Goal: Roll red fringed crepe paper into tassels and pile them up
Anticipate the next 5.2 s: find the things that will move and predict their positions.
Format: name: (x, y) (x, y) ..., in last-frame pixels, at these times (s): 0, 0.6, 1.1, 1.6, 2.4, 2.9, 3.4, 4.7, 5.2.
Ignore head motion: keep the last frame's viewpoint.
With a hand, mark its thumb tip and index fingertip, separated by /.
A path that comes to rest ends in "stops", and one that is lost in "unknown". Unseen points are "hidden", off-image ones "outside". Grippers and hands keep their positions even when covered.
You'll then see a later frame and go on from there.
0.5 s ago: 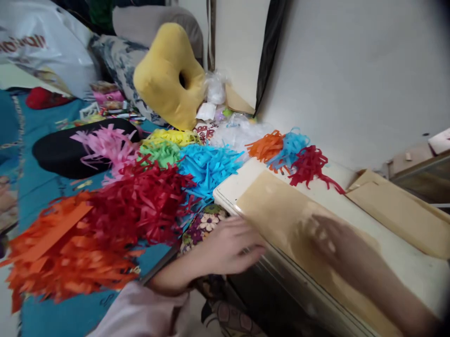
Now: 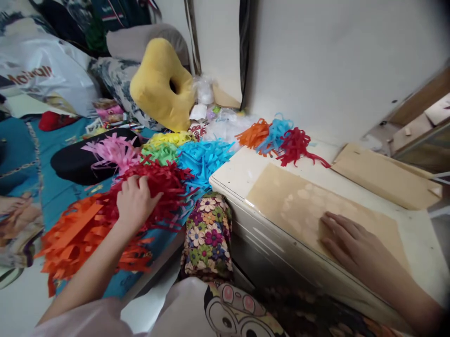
red fringed crepe paper sheet: hidden (118, 154) (144, 142) (173, 167) (211, 186) (355, 199) (336, 281) (308, 321) outside
stack of red fringed crepe paper: (151, 192) (129, 175) (146, 181) (158, 197) (146, 206) (179, 193) (229, 173) stops
left hand: (159, 191)/(147, 180) (103, 138)/(101, 131) (128, 125)/(132, 113) (150, 134)/(156, 137) (190, 181)/(187, 180) unknown
right hand: (326, 238)/(323, 219) (326, 233)/(322, 217) (304, 208)/(303, 200) (193, 165)/(197, 167) (240, 180)/(242, 182) (400, 193)/(387, 182) (361, 273)/(346, 264) (353, 329)/outside unknown

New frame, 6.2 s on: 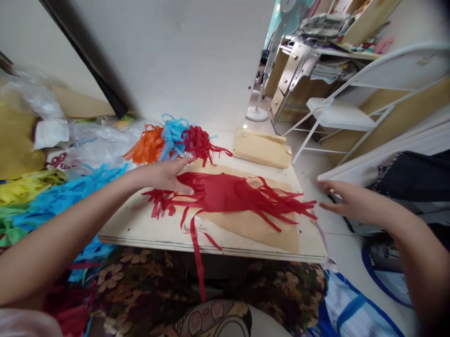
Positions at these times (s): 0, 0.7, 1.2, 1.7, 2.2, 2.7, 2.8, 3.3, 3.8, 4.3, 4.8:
red fringed crepe paper sheet: (224, 193) (201, 190) (202, 191) (207, 193) (225, 221) (220, 218) (225, 217) (223, 211) (224, 211) (219, 213) (223, 209)
left hand: (196, 190)/(197, 162) (158, 192)/(162, 200) (161, 222)/(168, 216) (197, 226)/(200, 203) (220, 247)/(222, 243) (223, 240)/(223, 242) (224, 233)/(221, 239) (230, 215)/(224, 223) (208, 217)/(201, 219) (204, 225)/(210, 183) (219, 212)/(223, 210)
right hand: (316, 200)/(311, 186) (256, 222)/(252, 216) (236, 209)/(238, 208) (253, 208)/(254, 211) (319, 186)/(317, 186) (242, 253)/(236, 231) (257, 239)/(250, 224) (283, 215)/(286, 191) (246, 221)/(249, 224) (243, 223)/(246, 227) (227, 223)/(222, 209)

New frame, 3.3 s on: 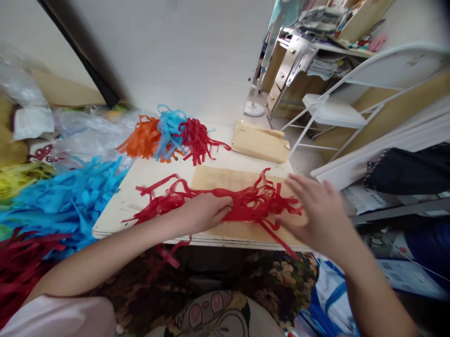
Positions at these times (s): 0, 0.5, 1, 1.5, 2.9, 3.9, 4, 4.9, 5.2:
left hand: (230, 208)/(224, 216) (208, 211)/(201, 213) (206, 218)/(210, 176) (219, 205)/(222, 204) (208, 192)/(201, 200) (205, 185)/(203, 193) (207, 184)/(208, 190) (243, 222)/(242, 199) (224, 237)/(217, 205)
right hand: (282, 207)/(285, 183) (246, 214)/(248, 217) (243, 216)/(246, 219) (228, 216)/(221, 202) (236, 191)/(244, 201) unknown

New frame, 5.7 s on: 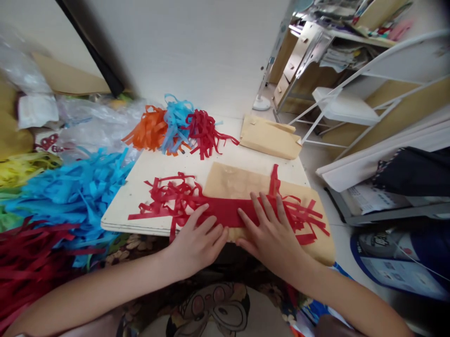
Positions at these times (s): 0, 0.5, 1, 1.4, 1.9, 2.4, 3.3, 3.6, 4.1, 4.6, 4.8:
red fringed crepe paper sheet: (229, 212) (230, 218) (228, 213) (228, 210) (233, 211) (234, 211) (231, 212) (237, 214) (237, 215) (228, 224) (229, 224)
left hand: (223, 233)/(228, 228) (221, 234)/(223, 233) (210, 210)/(209, 216) (213, 207)/(213, 214) (219, 201)/(209, 211) (217, 199)/(208, 207) (221, 202)/(219, 206) (221, 204)/(221, 204) (228, 236)/(228, 216) (225, 234)/(224, 235) (222, 232)/(221, 235)
right hand: (236, 239)/(241, 208) (235, 236)/(235, 237) (242, 216)/(246, 222) (230, 216)/(232, 213) (251, 211)/(259, 218) (252, 211)/(262, 218) (220, 236)/(235, 207) (231, 246)/(250, 211) (239, 244)/(252, 212) (235, 240)/(231, 235) (232, 237)/(229, 236)

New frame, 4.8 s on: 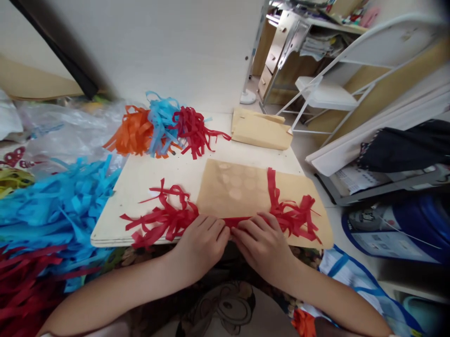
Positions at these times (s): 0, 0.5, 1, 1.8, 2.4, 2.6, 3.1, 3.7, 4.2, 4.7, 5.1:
red fringed crepe paper sheet: (231, 222) (230, 221) (234, 219) (232, 218) (232, 218) (232, 217) (232, 216) (224, 214) (231, 215) (232, 211) (231, 210)
left hand: (224, 231)/(224, 234) (222, 221)/(220, 222) (216, 217)/(212, 223) (214, 215)/(207, 221) (214, 212)/(205, 221) (211, 212)/(206, 220) (221, 215)/(222, 215) (215, 240)/(221, 218) (215, 236)/(218, 219) (248, 251)/(243, 212) (228, 235)/(223, 206)
right hand: (235, 235)/(232, 234) (235, 225)/(237, 229) (247, 218)/(252, 227) (250, 215)/(257, 223) (249, 214)/(261, 219) (249, 214)/(260, 219) (243, 225)/(239, 219) (237, 229)/(223, 209) (233, 247)/(249, 211) (237, 241)/(249, 211) (236, 244)/(251, 211)

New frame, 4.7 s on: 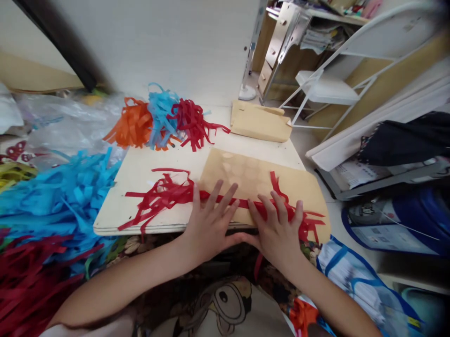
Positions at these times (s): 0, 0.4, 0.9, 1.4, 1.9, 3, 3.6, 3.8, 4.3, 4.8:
left hand: (248, 238)/(243, 201) (228, 223)/(223, 196) (224, 221)/(218, 195) (224, 212)/(231, 208) (228, 209)/(221, 214) (215, 199)/(215, 202) (219, 194)/(215, 197) (219, 193)/(216, 195) (223, 194)/(226, 198) (215, 208)/(223, 203)
right hand: (237, 229)/(249, 201) (236, 233)/(251, 201) (239, 233)/(250, 201) (252, 213)/(248, 203) (237, 214)/(237, 217) (257, 205)/(262, 210) (257, 204)/(263, 207) (258, 206)/(264, 207) (251, 212)/(250, 210) (245, 224)/(233, 201)

